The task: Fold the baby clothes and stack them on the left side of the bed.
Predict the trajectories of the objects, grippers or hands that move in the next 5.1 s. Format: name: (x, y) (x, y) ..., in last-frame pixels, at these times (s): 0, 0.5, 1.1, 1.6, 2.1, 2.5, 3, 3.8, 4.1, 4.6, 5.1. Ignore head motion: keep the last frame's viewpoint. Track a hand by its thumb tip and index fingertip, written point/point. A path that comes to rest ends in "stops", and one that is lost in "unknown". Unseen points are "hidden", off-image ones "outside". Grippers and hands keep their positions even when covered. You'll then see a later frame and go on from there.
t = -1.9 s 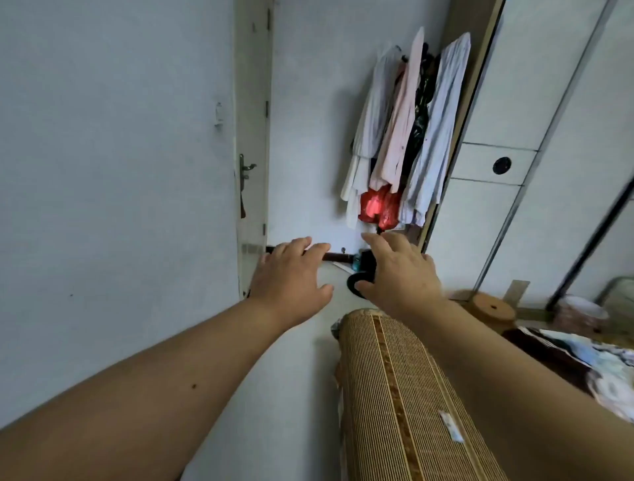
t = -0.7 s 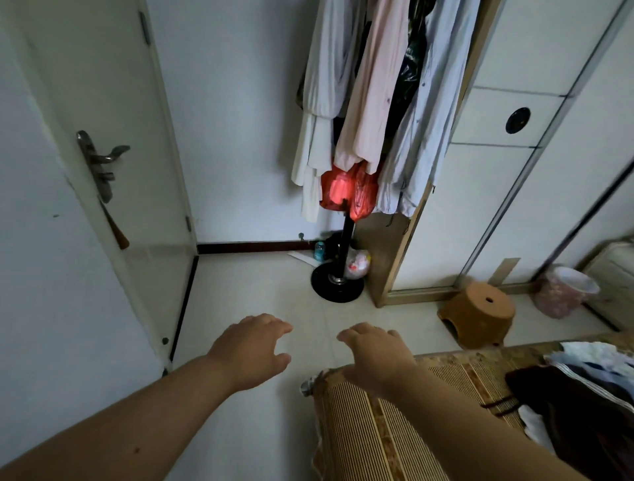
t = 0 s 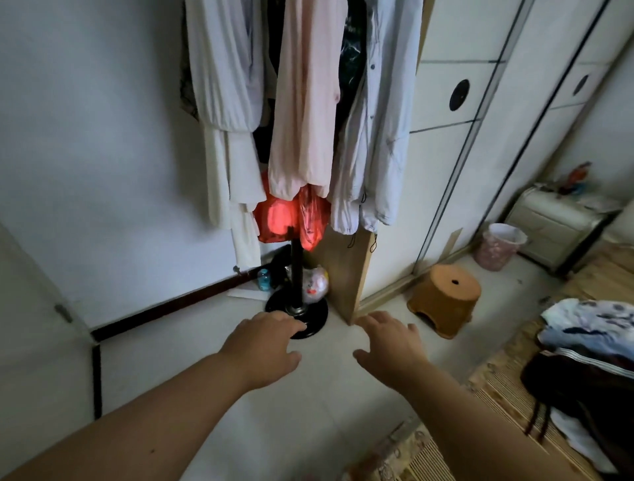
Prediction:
left hand: (303, 349)/(307, 316) (390, 244)/(398, 230) (484, 214)/(499, 208) (608, 227)/(628, 226) outside outside outside outside outside outside (627, 304)/outside
right hand: (350, 348)/(350, 314) (412, 248)/(415, 232) (501, 226)/(510, 221) (631, 244)/outside outside outside outside outside outside outside (631, 302)/outside

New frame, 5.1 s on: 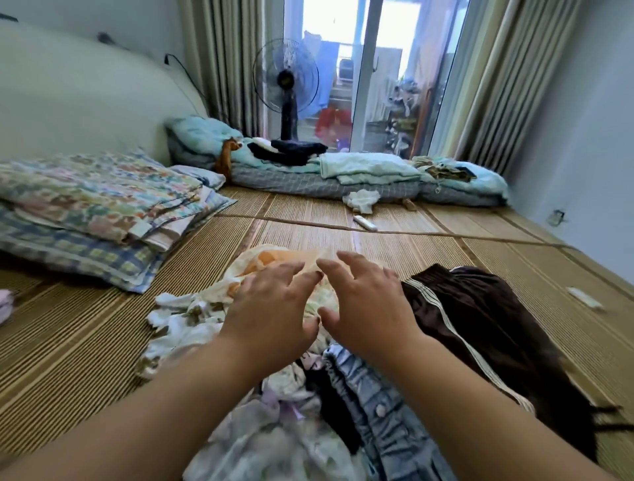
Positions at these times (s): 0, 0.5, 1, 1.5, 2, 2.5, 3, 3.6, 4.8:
pile of mixed clothes: (327, 357) (327, 357) (308, 356) (354, 353) (430, 358) (490, 366) (489, 349) (458, 344) (458, 344)
white bear-print baby pants: (183, 322) (183, 322) (174, 327) (213, 320) (292, 320) (350, 330) (350, 324) (353, 328) (306, 298)
peach baby camisole: (269, 261) (269, 261) (269, 261) (304, 269) (397, 272) (472, 280) (419, 273) stops
white bear-print baby shirt: hidden hidden (232, 367) (273, 371) (365, 381) (437, 402) (439, 399) (442, 374) (442, 374)
left hand: (318, 312)/(319, 262) (260, 386)/(259, 323) (245, 368)/(222, 307) (291, 365)/(278, 311) (392, 371)/(364, 318) (463, 383)/(426, 330) (431, 355)/(415, 330) (325, 303)/(326, 313) (267, 312)/(270, 306)
right hand: (315, 305)/(316, 253) (290, 387)/(289, 318) (293, 384)/(307, 310) (338, 374)/(352, 331) (431, 380)/(439, 335) (499, 392)/(500, 350) (502, 366)/(498, 320) (342, 348)/(359, 314) (366, 165)/(353, 166)

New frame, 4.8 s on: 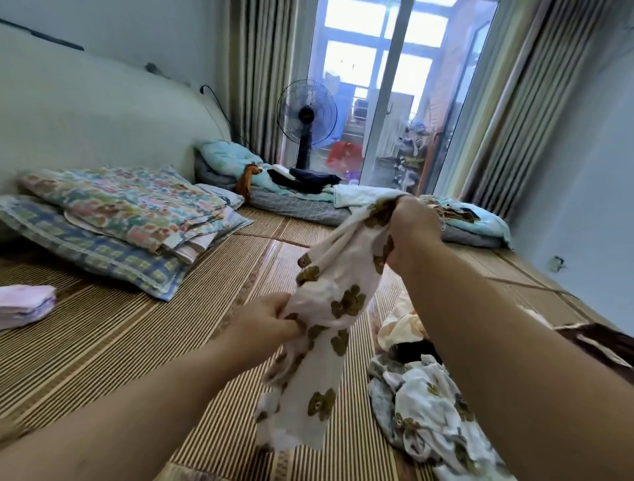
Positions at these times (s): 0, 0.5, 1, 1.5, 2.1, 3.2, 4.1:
white bear-print baby pants: (327, 317) (285, 385) (320, 307) (356, 253) (377, 246) (345, 267) (318, 384)
left hand: (306, 323)/(308, 319) (320, 314)/(327, 292) (303, 214)/(293, 228) (361, 168)/(358, 172) (374, 194)/(370, 146) (315, 260)/(317, 263) (303, 464)/(316, 402)
right hand: (396, 209)/(386, 209) (312, 305)/(308, 271) (392, 202)/(383, 218) (374, 158)/(354, 169) (388, 174)/(374, 166) (343, 271)/(344, 266) (325, 455)/(317, 413)

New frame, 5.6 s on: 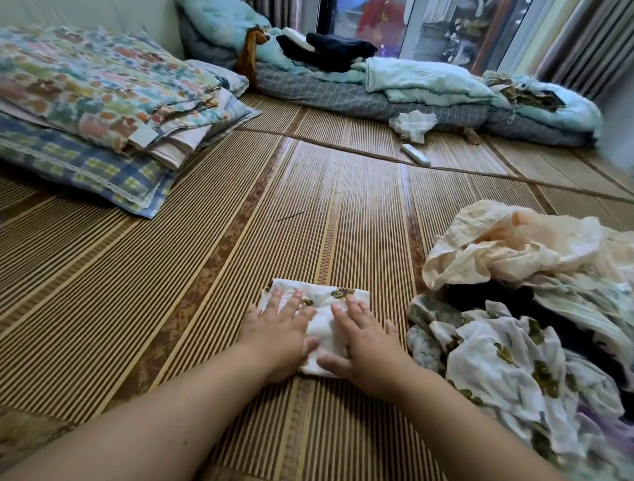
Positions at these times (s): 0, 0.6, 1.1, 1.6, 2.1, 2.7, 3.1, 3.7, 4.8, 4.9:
white bear-print baby pants: (315, 322) (217, 248) (210, 262) stops
peach baby camisole: (495, 246) (495, 246) (512, 239) (597, 192) (452, 353) (346, 376) (384, 341) (353, 345) (370, 332) (378, 309)
left hand: (317, 334)/(311, 299) (230, 255)/(237, 236) (495, 284)/(478, 263) (560, 226)/(533, 195) (344, 130)/(373, 183) (485, 108)/(539, 43) (309, 119)/(248, 141) (281, 158)/(276, 171) (293, 27)/(316, 45) outside
right hand: (319, 354)/(333, 298) (427, 319)/(434, 281) (537, 276)/(525, 243) outside (597, 97)/(588, 140) (397, 237)/(376, 222) (578, 181)/(541, 172) outside/(609, 52) outside outside

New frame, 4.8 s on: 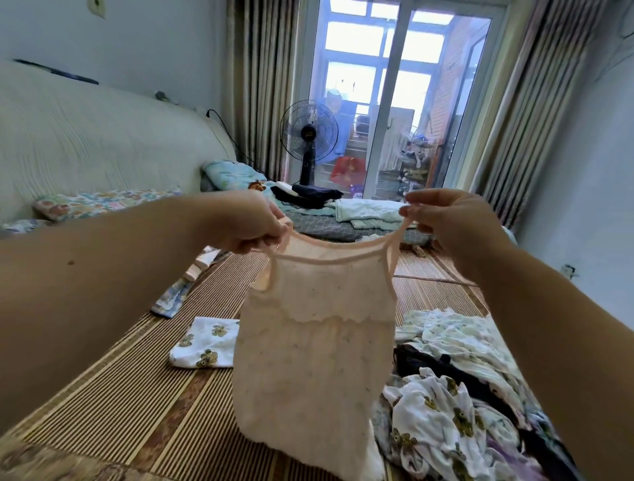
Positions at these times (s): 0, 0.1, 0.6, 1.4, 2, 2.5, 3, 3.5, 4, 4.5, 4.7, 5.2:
peach baby camisole: (317, 352) (320, 339) (301, 276) (307, 422) (305, 384) (299, 385) (304, 389) (261, 425) (296, 418) (307, 384) (308, 349) (300, 309)
left hand: (283, 230)/(290, 234) (281, 206)/(285, 206) (270, 142)/(287, 143) (263, 418)/(270, 427) (278, 311)/(284, 311) (256, 376)/(250, 355) (249, 423)/(260, 382) (202, 446)/(208, 442) (281, 406)/(285, 360) (297, 438)/(314, 400) (308, 383)/(319, 360) (302, 339)/(310, 318)
right hand: (403, 209)/(401, 198) (399, 196)/(399, 184) (376, 158)/(374, 148) (377, 424)/(368, 413) (348, 314)/(354, 298) (328, 346)/(327, 332) (252, 407)/(248, 402) (255, 447)/(239, 446) (328, 405)/(337, 403) (319, 422)/(316, 384) (329, 367)/(329, 359) (328, 330)/(320, 310)

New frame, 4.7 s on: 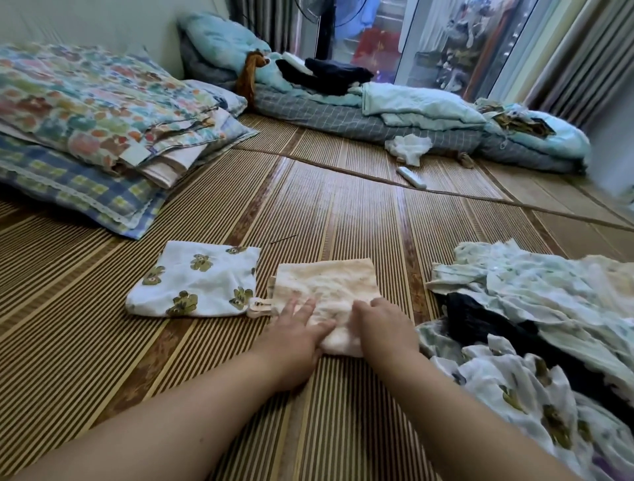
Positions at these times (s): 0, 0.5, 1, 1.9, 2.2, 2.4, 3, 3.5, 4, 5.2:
peach baby camisole: (327, 300) (316, 238) (309, 254) (309, 254) (309, 254) (309, 254) (309, 254) (309, 254) hidden hidden
white bear-print baby shirt: (515, 397) (515, 397) (474, 402) (556, 311) (482, 351) (408, 316) (350, 339) (428, 361) (377, 253) (284, 428)
left hand: (324, 342)/(340, 310) (316, 277)/(328, 249) (507, 435)/(499, 356) (578, 323)/(589, 229) (380, 76)/(380, 107) (230, 117)/(247, 134) (199, 205)/(229, 188) (489, 452)/(482, 405) (264, 166)/(276, 191) (382, 352)/(381, 374)
right hand: (355, 323)/(354, 309) (354, 268)/(343, 239) (538, 404)/(549, 342) outside outside (621, 317)/outside (564, 176)/(552, 178) outside outside outside/(319, 407)

